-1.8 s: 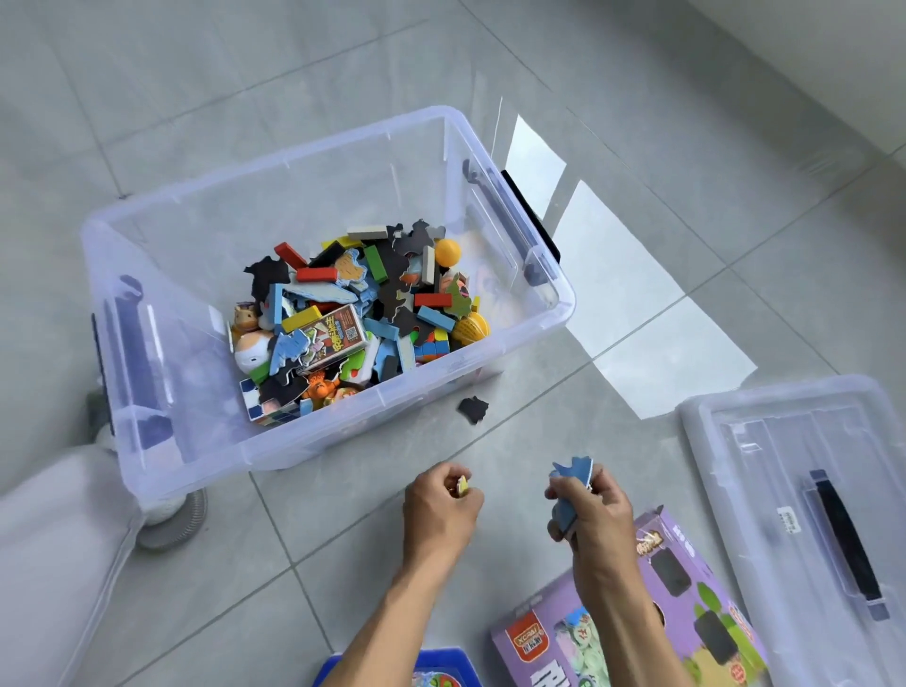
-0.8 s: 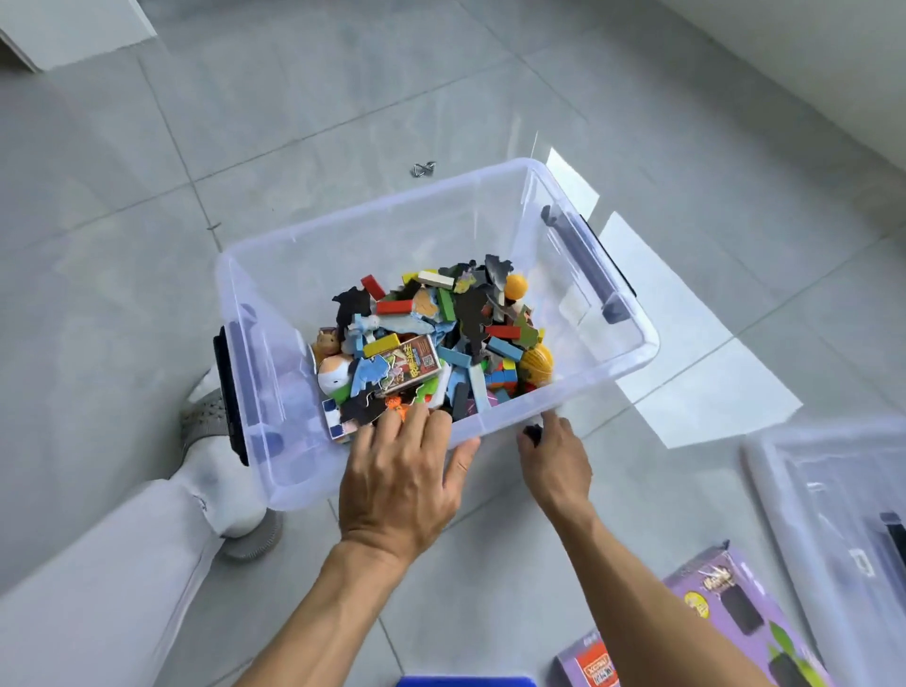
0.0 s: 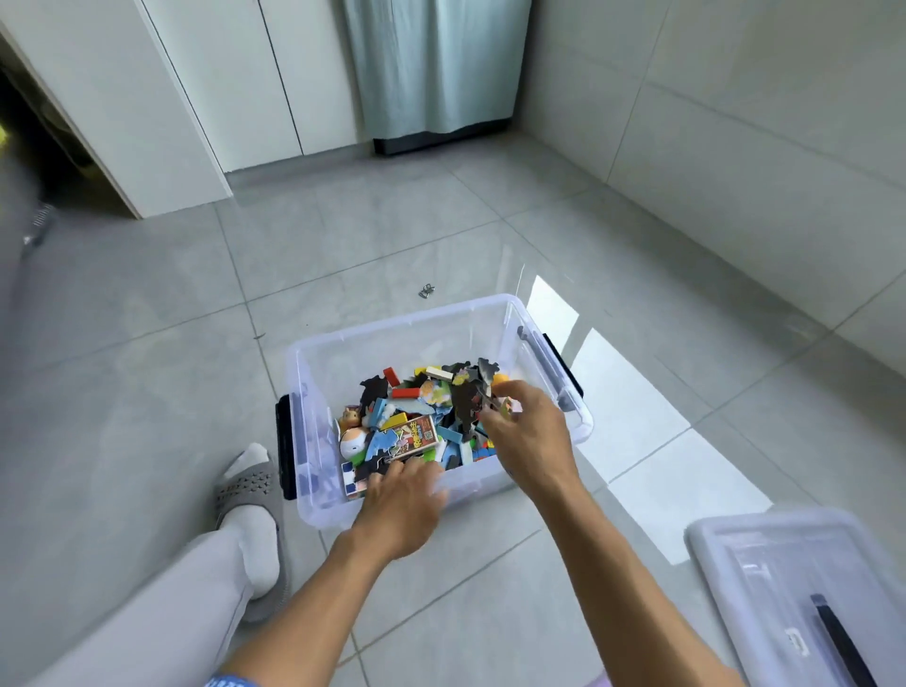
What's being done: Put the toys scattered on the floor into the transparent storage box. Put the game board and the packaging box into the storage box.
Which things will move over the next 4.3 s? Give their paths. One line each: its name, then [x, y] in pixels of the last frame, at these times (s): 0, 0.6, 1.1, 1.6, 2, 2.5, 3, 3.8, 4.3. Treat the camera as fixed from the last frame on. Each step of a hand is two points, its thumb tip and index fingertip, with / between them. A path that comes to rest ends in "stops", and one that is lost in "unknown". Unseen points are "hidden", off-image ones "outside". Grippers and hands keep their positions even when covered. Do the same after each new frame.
metal ring puzzle: [426, 290] [426, 290] [426, 290] [426, 290] [452, 287] [478, 258] hidden hidden hidden
left hand: [441, 487]/[433, 473] [472, 319]/[452, 291] [476, 277]/[465, 275] [431, 282]/[421, 277] [458, 284]/[454, 286] [476, 248]/[478, 252] [462, 392]/[462, 388] outside outside
right hand: [489, 405]/[492, 385] [557, 348]/[554, 331] [546, 293]/[554, 281] [525, 344]/[544, 330] [530, 348]/[546, 333] [537, 330]/[546, 332] [603, 355]/[598, 355] outside outside

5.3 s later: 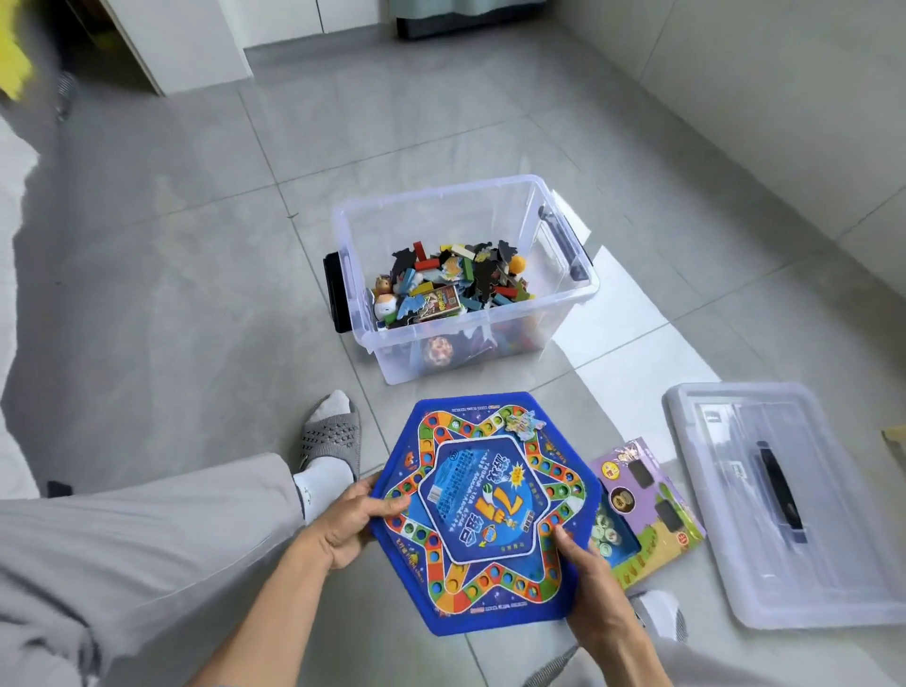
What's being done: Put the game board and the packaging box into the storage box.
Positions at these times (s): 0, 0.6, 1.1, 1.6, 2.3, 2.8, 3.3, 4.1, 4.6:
transparent storage box: [462, 278] [452, 265] [478, 336] [478, 336] [476, 344] [469, 342] [468, 337] [468, 307] [468, 307]
blue hexagonal game board: [484, 510] [620, 363] [517, 345] [467, 349] [454, 321] stops
purple chess packaging box: [634, 517] [634, 517] [634, 517] [634, 517] [634, 517] [634, 517] [634, 517] [579, 537] [642, 470]
animal-shaped puzzle piece with black back: [525, 424] [682, 305] [613, 305] hidden hidden [585, 365] [553, 316] [534, 280] [534, 280]
left hand: [423, 510]/[416, 492] [460, 329]/[455, 314] [423, 346]/[442, 367] [408, 381]/[411, 367] [535, 412]/[523, 410] [513, 419]/[504, 412] [514, 414]/[508, 405] [553, 538]/[539, 545] [563, 435]/[566, 432]
right hand: [545, 531]/[536, 529] [680, 394]/[657, 379] [579, 353]/[570, 351] [526, 360]/[530, 365] [642, 373]/[649, 361] [600, 353]/[589, 339] [605, 293]/[605, 291] [656, 505]/[660, 505] [732, 459]/[725, 475]

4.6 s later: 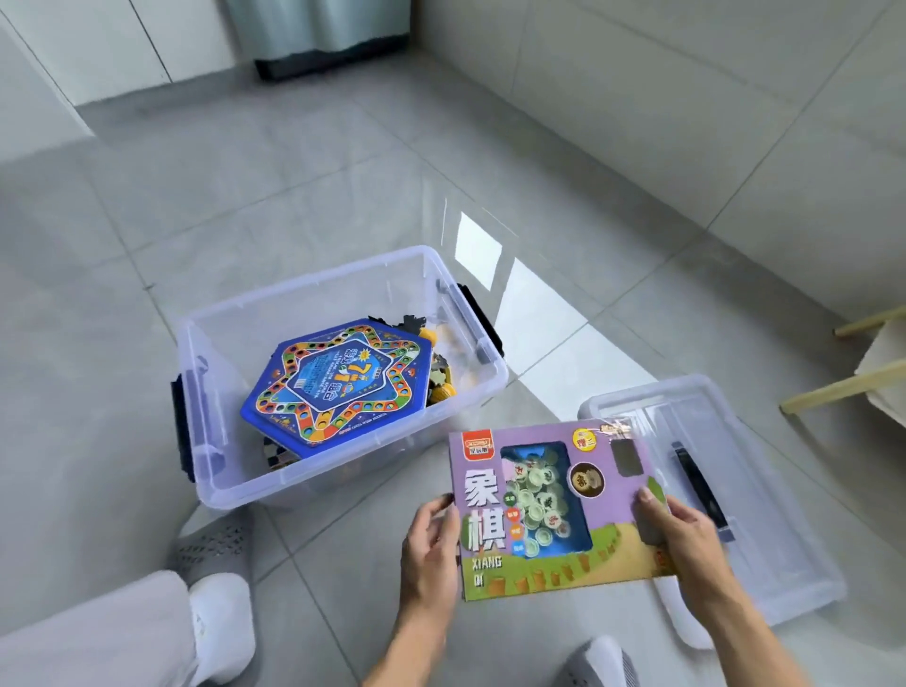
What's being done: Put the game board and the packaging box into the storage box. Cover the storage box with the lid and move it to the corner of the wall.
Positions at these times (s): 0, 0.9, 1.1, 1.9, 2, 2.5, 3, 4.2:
transparent storage box: [340, 377] [340, 377] [340, 377] [366, 338] [370, 339] [435, 472] [441, 513] [457, 505]
transparent lid with black handle: [715, 499] [715, 499] [715, 499] [688, 485] [683, 452] [547, 345] [482, 447] [455, 487]
purple chess packaging box: [562, 506] [368, 363] [481, 454] stops
left hand: [454, 506]/[457, 502] [380, 437]/[359, 437] [395, 440]/[371, 435] [420, 402]/[391, 401] [423, 403]/[397, 402] [494, 590]/[480, 572] [266, 536]/[250, 525] [302, 518]/[274, 528]
right hand: [633, 494]/[631, 511] [419, 343]/[435, 349] [491, 354]/[487, 353] [629, 519]/[640, 518] [635, 479]/[645, 482] [553, 453]/[558, 430] [556, 606]/[539, 574] [465, 569]/[477, 485]

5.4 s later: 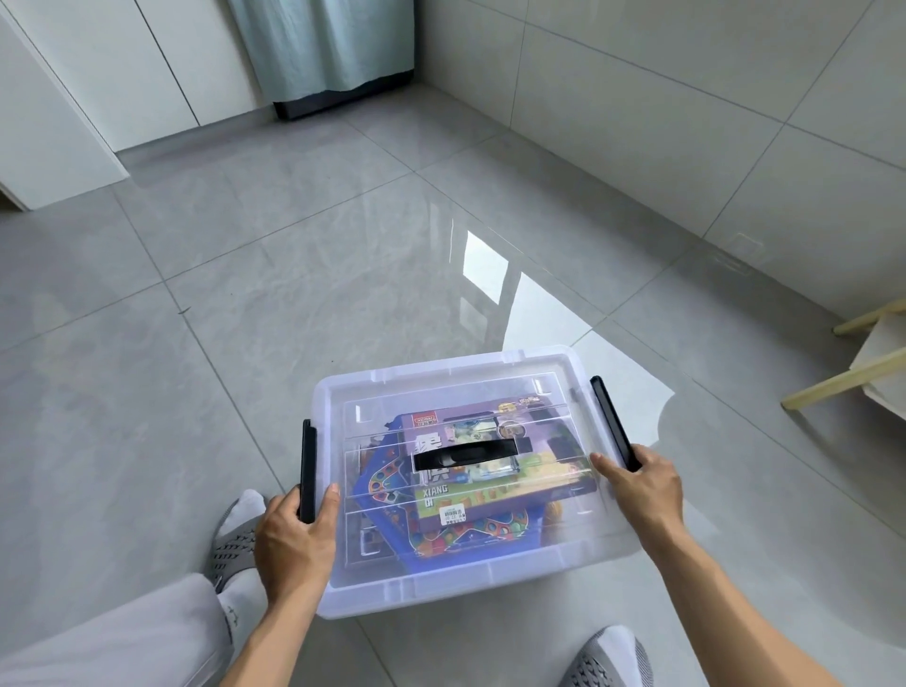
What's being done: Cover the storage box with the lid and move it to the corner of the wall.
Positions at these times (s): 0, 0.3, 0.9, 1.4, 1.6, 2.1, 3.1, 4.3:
transparent storage box: [471, 489] [467, 489] [464, 452] [431, 182] outside outside outside [422, 39]
transparent lid with black handle: [471, 472] [468, 472] [466, 442] [434, 187] outside outside outside [424, 38]
left hand: [331, 486]/[325, 507] [334, 485]/[327, 505] [336, 418]/[329, 412] [250, 152]/[252, 155] outside outside outside [404, 44]/[407, 39]
right hand: [589, 455]/[616, 478] [603, 453]/[615, 467] [578, 421]/[586, 412] [609, 177]/[616, 173] outside outside outside [461, 53]/[467, 59]

